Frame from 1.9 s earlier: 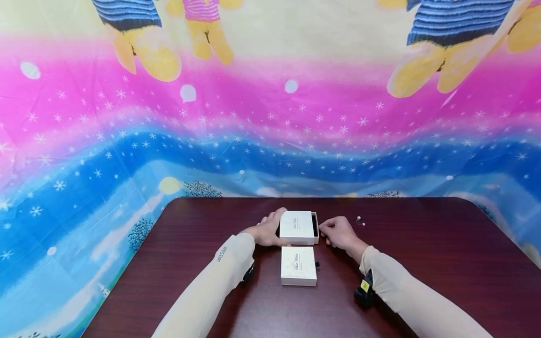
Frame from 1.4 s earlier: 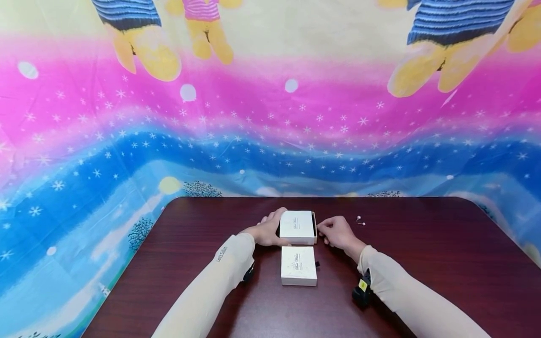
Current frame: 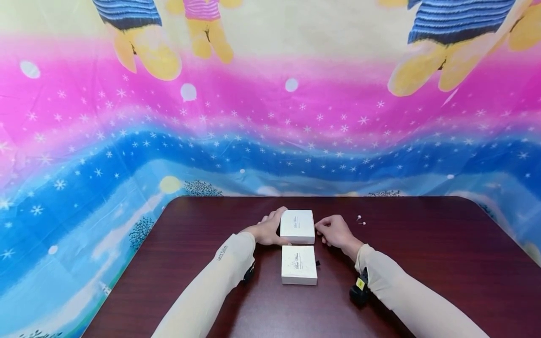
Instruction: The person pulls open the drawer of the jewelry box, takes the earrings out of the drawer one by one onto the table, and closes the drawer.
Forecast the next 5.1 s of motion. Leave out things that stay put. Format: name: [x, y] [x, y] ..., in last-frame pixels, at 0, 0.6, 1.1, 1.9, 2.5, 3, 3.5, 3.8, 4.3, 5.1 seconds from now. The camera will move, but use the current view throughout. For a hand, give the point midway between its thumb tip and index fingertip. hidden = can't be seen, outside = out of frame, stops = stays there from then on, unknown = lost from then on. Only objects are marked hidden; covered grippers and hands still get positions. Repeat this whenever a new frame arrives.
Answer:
left hand: [292, 225] [292, 225] [292, 226] [292, 225] [292, 224] [292, 223] [291, 222] [288, 221] [287, 220] [279, 222]

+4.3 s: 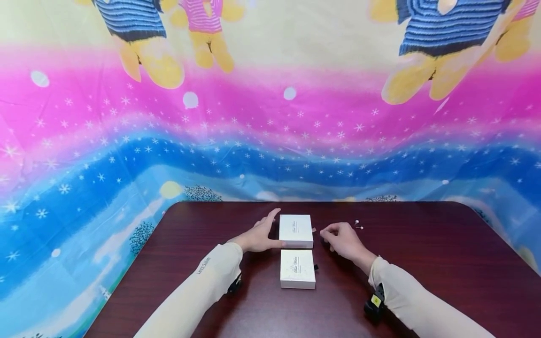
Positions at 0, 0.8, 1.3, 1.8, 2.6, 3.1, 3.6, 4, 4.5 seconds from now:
left hand: [286, 225] [278, 227] [275, 232] [275, 235] [273, 240] [275, 243] [279, 249] [281, 254] [285, 257]
right hand: [324, 234] [326, 237] [328, 241] [331, 244] [330, 252] [328, 254] [326, 260] [324, 265] [323, 268]

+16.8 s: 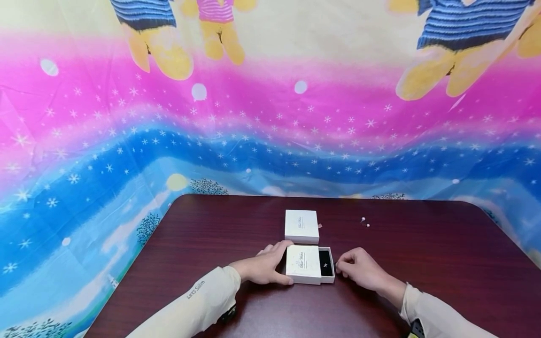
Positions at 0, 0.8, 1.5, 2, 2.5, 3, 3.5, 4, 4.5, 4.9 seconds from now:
white black-lined jewelry drawer with black pull tab: [325, 264] [328, 264] [330, 265] [331, 265] [331, 265] [333, 266] [333, 266] [334, 266] [337, 266] [338, 267]
right hand: [341, 271] [345, 272] [348, 273] [351, 273] [352, 273] [354, 273] [355, 273] [358, 274] stops

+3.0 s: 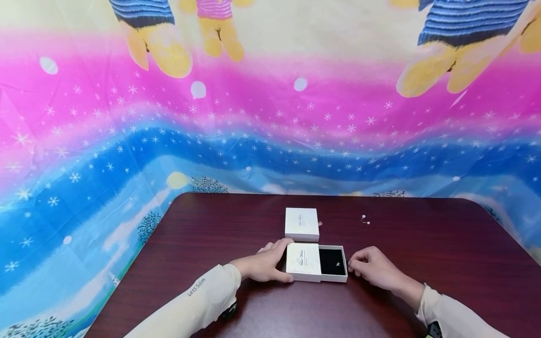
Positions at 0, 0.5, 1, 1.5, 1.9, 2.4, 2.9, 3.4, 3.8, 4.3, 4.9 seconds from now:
right hand: [354, 270] [355, 270] [358, 272] [360, 272] [362, 271] [362, 271] [363, 271] [363, 271] [363, 268] [366, 262] [366, 254]

